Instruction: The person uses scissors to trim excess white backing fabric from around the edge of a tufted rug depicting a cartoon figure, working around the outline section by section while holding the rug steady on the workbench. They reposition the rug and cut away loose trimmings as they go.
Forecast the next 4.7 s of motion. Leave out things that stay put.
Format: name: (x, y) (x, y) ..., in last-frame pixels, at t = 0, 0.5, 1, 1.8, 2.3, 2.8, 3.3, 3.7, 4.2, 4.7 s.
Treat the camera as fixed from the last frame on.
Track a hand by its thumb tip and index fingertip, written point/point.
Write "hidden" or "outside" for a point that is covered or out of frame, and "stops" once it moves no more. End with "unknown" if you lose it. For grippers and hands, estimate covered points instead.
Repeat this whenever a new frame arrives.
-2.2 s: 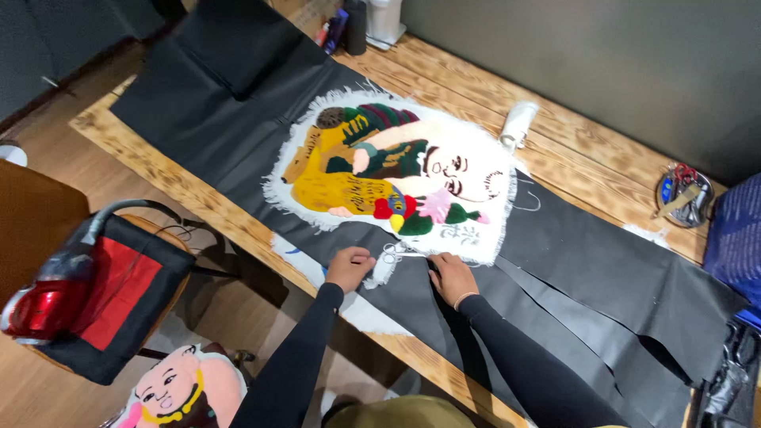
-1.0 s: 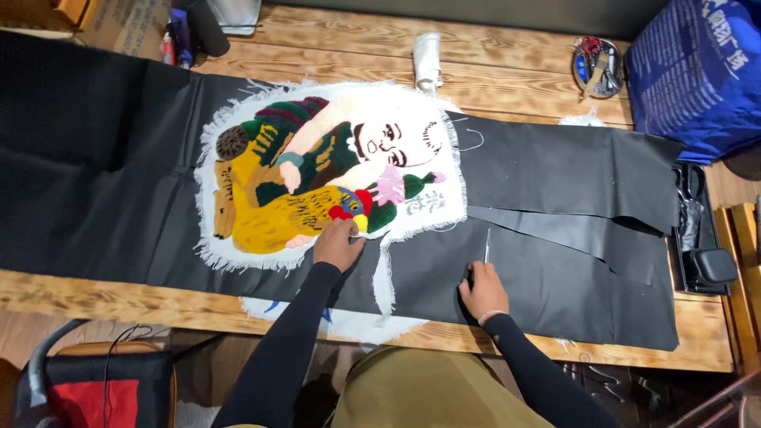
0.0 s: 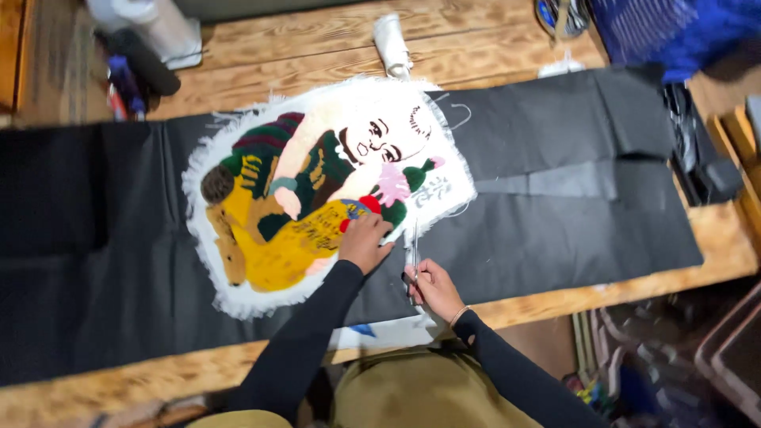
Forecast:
tufted rug of a child with a rooster: (319, 190) (306, 186) (300, 189) (297, 186) (298, 184) (296, 184) (296, 183) stops
silver metal scissors: (415, 262) (387, 264) (385, 262) (388, 250) (390, 250) (392, 243) (393, 243) (399, 239) (404, 239) (406, 234)
left hand: (392, 245)/(389, 232) (379, 250)/(385, 213) (379, 244)/(384, 219) (383, 242)/(382, 241) (384, 241)/(384, 238) (387, 233)/(382, 233) (388, 232)/(385, 231) stops
right hand: (409, 267)/(415, 278) (372, 279)/(388, 290) (373, 267)/(381, 280) (380, 257)/(380, 269) (381, 258)/(383, 269) (385, 251)/(387, 264) (385, 250)/(389, 262) (396, 246)/(398, 257) (400, 248)/(405, 257) (403, 237)/(408, 249)

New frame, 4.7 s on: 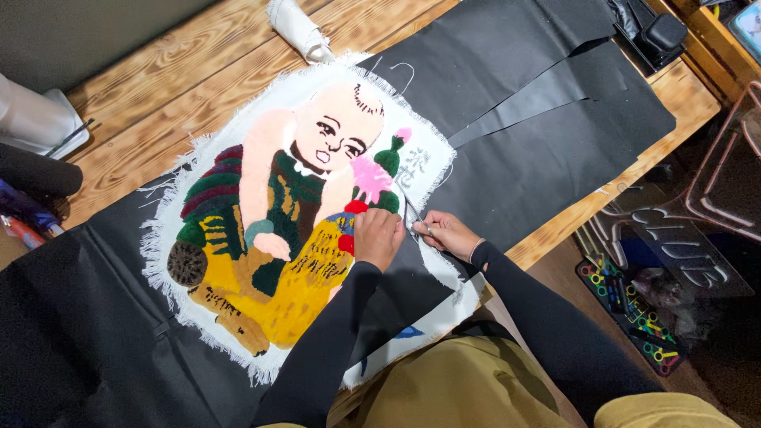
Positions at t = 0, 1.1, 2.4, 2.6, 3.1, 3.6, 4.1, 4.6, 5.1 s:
silver metal scissors: (417, 218) (409, 207) (407, 200) (410, 198) (409, 195) (412, 189) (412, 182) (413, 187) (417, 187)
left hand: (401, 223)/(399, 222) (402, 222)/(397, 217) (401, 226)/(398, 222) (395, 219)/(392, 208) (402, 181)/(393, 150) (400, 180)/(390, 152) (398, 182)/(388, 161) (407, 180)/(392, 160) (406, 154)/(399, 145)
right hand: (416, 223)/(426, 231) (406, 213)/(409, 226) (399, 207)/(403, 219) (402, 207)/(406, 218) (395, 205)/(413, 219) (399, 207)/(412, 216) (396, 196)/(411, 210) (399, 201)/(415, 214) (406, 198)/(415, 209)

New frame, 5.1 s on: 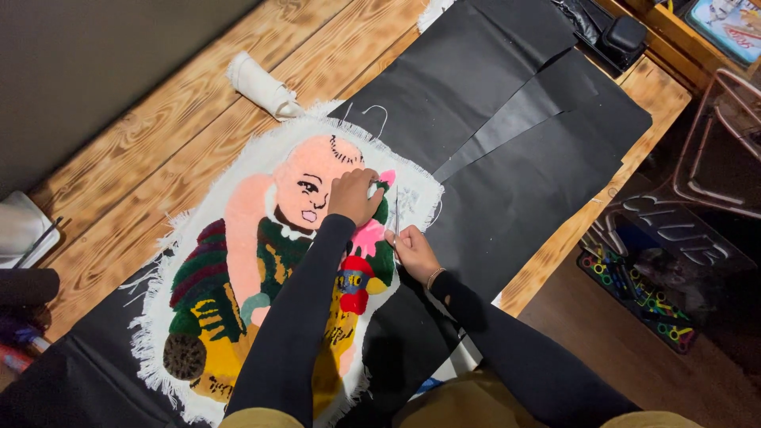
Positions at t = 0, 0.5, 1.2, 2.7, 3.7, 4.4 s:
tufted rug of a child with a rooster: (276, 276) (281, 284) (282, 281) (274, 286) (265, 292) (285, 320)
silver metal scissors: (397, 221) (403, 233) (405, 230) (413, 219) (416, 208) (424, 205)
left hand: (381, 192)/(373, 183) (410, 191)/(413, 178) (420, 183)/(416, 178) (416, 182)/(417, 176) (414, 186)/(415, 181) (405, 218)/(388, 210)
right hand: (388, 234)/(399, 243) (396, 241)/(405, 256) (396, 245)/(408, 253) (409, 229)/(417, 235) (413, 217)/(428, 223) (429, 214)/(445, 214)

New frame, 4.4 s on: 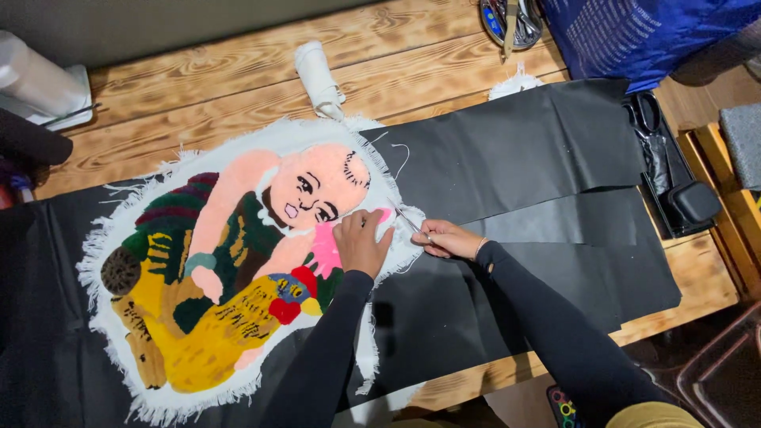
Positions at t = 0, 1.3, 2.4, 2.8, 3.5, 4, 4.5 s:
tufted rug of a child with a rooster: (244, 262) (245, 245) (250, 243) (251, 239) (253, 229) stops
silver metal scissors: (413, 226) (415, 201) (411, 187) (405, 178) (398, 163) (392, 164) (386, 166)
left hand: (390, 229)/(379, 214) (403, 208)/(397, 212) (394, 197)/(398, 196) (397, 195)/(399, 195) stops
right hand: (413, 236)/(427, 243) (424, 209)/(435, 211) (423, 191)/(437, 190) (417, 177)/(429, 180) (407, 162)/(418, 163) (407, 157)/(414, 152) (399, 161)/(406, 157)

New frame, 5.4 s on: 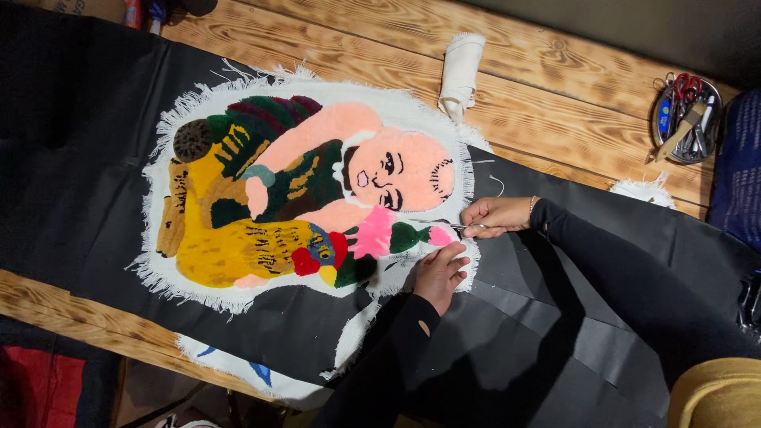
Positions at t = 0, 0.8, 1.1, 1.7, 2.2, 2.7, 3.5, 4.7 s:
tufted rug of a child with a rooster: (306, 194) (305, 194) (306, 193) (306, 192) (307, 192) (299, 195) (301, 194) (254, 217)
silver metal scissors: (459, 227) (456, 231) (453, 229) (453, 227) (452, 225) (470, 217) (474, 162) (428, 272)
left hand: (459, 245)/(458, 246) (457, 247)/(459, 247) (456, 247)/(459, 248) (456, 248)/(458, 249) (457, 247)/(459, 248) (455, 246)/(458, 246) (203, 272)/(211, 285) (118, 217)/(119, 202)
right hand: (464, 232)/(477, 235) (460, 237)/(475, 240) (454, 235)/(470, 239) (456, 232)/(474, 234) (454, 234)/(470, 236) (487, 227)/(492, 237) (457, 180)/(479, 186) (410, 289)/(423, 283)

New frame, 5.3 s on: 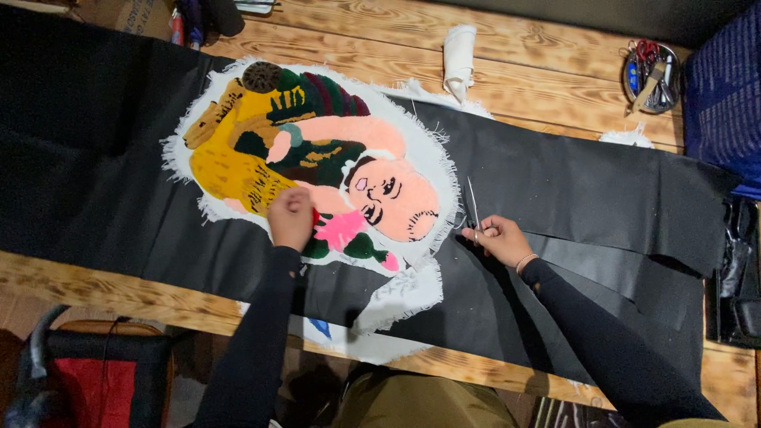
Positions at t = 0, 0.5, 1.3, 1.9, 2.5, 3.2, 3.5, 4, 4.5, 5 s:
tufted rug of a child with a rooster: (319, 166) (345, 176) (346, 172) (346, 166) (344, 166) (344, 163) (343, 163) (341, 165) (343, 165) (335, 163)
silver metal scissors: (476, 212) (496, 264) (493, 253) (486, 239) (472, 239) (473, 238) (470, 240) (463, 243) stops
left hand: (307, 197)/(307, 194) (444, 267)/(424, 268) (437, 260)/(435, 259) (444, 251)/(445, 265) (446, 250)/(448, 259) (448, 250)/(448, 258) (449, 250)/(449, 258) (451, 252)/(449, 259) (451, 252)/(451, 258) (429, 250)/(431, 250)
right hand: (468, 231)/(482, 234) (510, 278)/(511, 270) (508, 252)/(517, 257) (498, 237)/(506, 243) (486, 238)/(496, 239) (488, 237)/(498, 238) (485, 240)/(495, 239) (475, 243)/(486, 244) (476, 245)/(487, 244) (472, 241)/(479, 248)

